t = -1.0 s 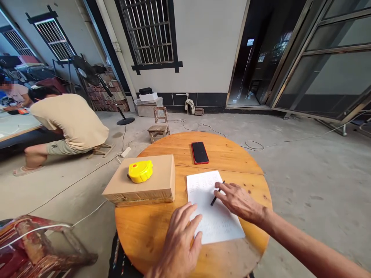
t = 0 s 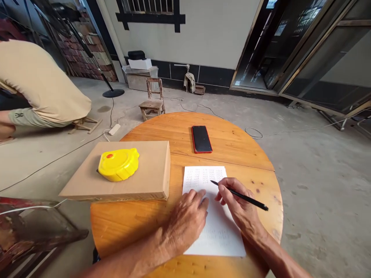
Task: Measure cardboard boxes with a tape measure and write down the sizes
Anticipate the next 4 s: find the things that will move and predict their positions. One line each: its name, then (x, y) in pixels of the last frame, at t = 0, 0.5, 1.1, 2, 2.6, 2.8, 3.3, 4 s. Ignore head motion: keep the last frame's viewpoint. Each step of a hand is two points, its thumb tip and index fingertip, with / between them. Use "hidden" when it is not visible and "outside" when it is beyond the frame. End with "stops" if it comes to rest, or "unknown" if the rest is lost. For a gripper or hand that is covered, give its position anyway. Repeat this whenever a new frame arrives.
black pen: (240, 195) (225, 188) (223, 189) (222, 189) (224, 188) (223, 188) (223, 188) (226, 186)
left hand: (202, 209)/(208, 205) (204, 207)/(210, 196) (204, 208)/(209, 204) (204, 208)/(207, 205) (205, 207)/(207, 205) (204, 207)/(207, 206) (204, 207)/(208, 206) (204, 205)/(209, 199)
right hand: (222, 185)/(218, 190) (210, 183)/(208, 187) (209, 184)/(207, 188) (208, 184)/(206, 189) (210, 183)/(208, 188) (209, 183)/(208, 188) (209, 184)/(208, 189) (212, 182)/(210, 187)

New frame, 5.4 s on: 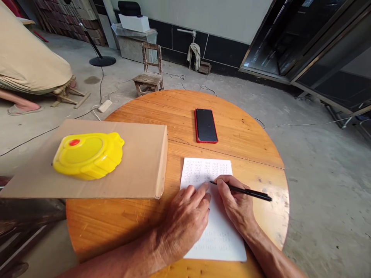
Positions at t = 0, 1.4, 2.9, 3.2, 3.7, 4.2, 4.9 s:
yellow tape measure: (88, 154) (88, 154) (88, 154) (88, 154) (88, 154) (88, 154) (148, 157)
brown cardboard box: (92, 162) (92, 162) (92, 162) (92, 162) (92, 162) (92, 162) (93, 178)
black pen: (242, 191) (244, 190) (247, 189) (223, 193) (218, 191) stops
left hand: (205, 205)/(212, 198) (205, 205)/(212, 196) (205, 205)/(212, 198) (205, 230)/(209, 213) (191, 260)/(201, 239) outside/(202, 262) (1, 196)/(35, 163)
right hand: (220, 180)/(216, 186) (221, 180)/(218, 186) (228, 175)/(224, 172) (224, 184)/(212, 174) (249, 242)/(234, 221) (234, 239)/(226, 223) (106, 175)/(143, 139)

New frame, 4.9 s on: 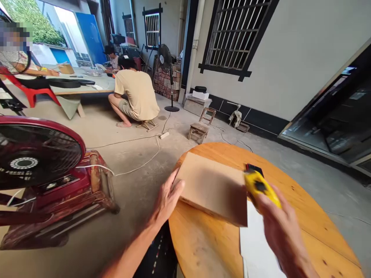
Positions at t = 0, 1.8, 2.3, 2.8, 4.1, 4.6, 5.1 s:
yellow tape measure: (261, 190) hidden (344, 272) (306, 224) hidden hidden (269, 273)
brown cardboard box: (212, 189) (216, 200) (218, 200) (215, 198) (216, 202) (213, 200) (212, 200)
left hand: (183, 182)/(182, 170) (179, 260)/(174, 270) (186, 191)/(176, 171) (187, 189)/(186, 175) (190, 200)/(192, 181) (189, 199)/(192, 180) (185, 210)/(177, 190)

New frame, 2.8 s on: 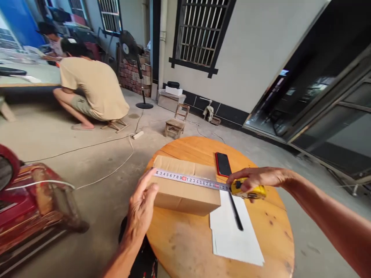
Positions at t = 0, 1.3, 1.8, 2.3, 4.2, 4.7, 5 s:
yellow tape measure: (249, 189) hidden hidden (225, 232) hidden hidden hidden
left hand: (156, 182)/(156, 170) (160, 192)/(162, 174) (159, 192)/(162, 173) (157, 203)/(150, 186) (151, 205)/(156, 197) (167, 222)/(172, 213) (182, 236)/(189, 229)

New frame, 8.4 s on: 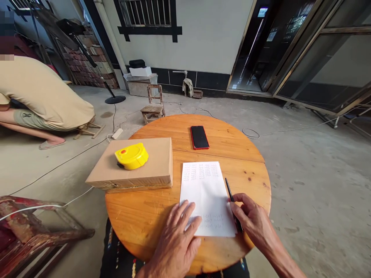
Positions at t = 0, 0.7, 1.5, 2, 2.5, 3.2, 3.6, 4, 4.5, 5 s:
black pen: (233, 204) (274, 207) (234, 175) (226, 176) stops
left hand: (191, 233)/(201, 221) (193, 228)/(203, 219) (202, 195)/(209, 189) (204, 196)/(210, 187) (204, 196)/(209, 192) stops
right hand: (231, 202)/(231, 204) (259, 203)/(257, 196) (219, 172)/(216, 175) (213, 173)/(210, 176) stops

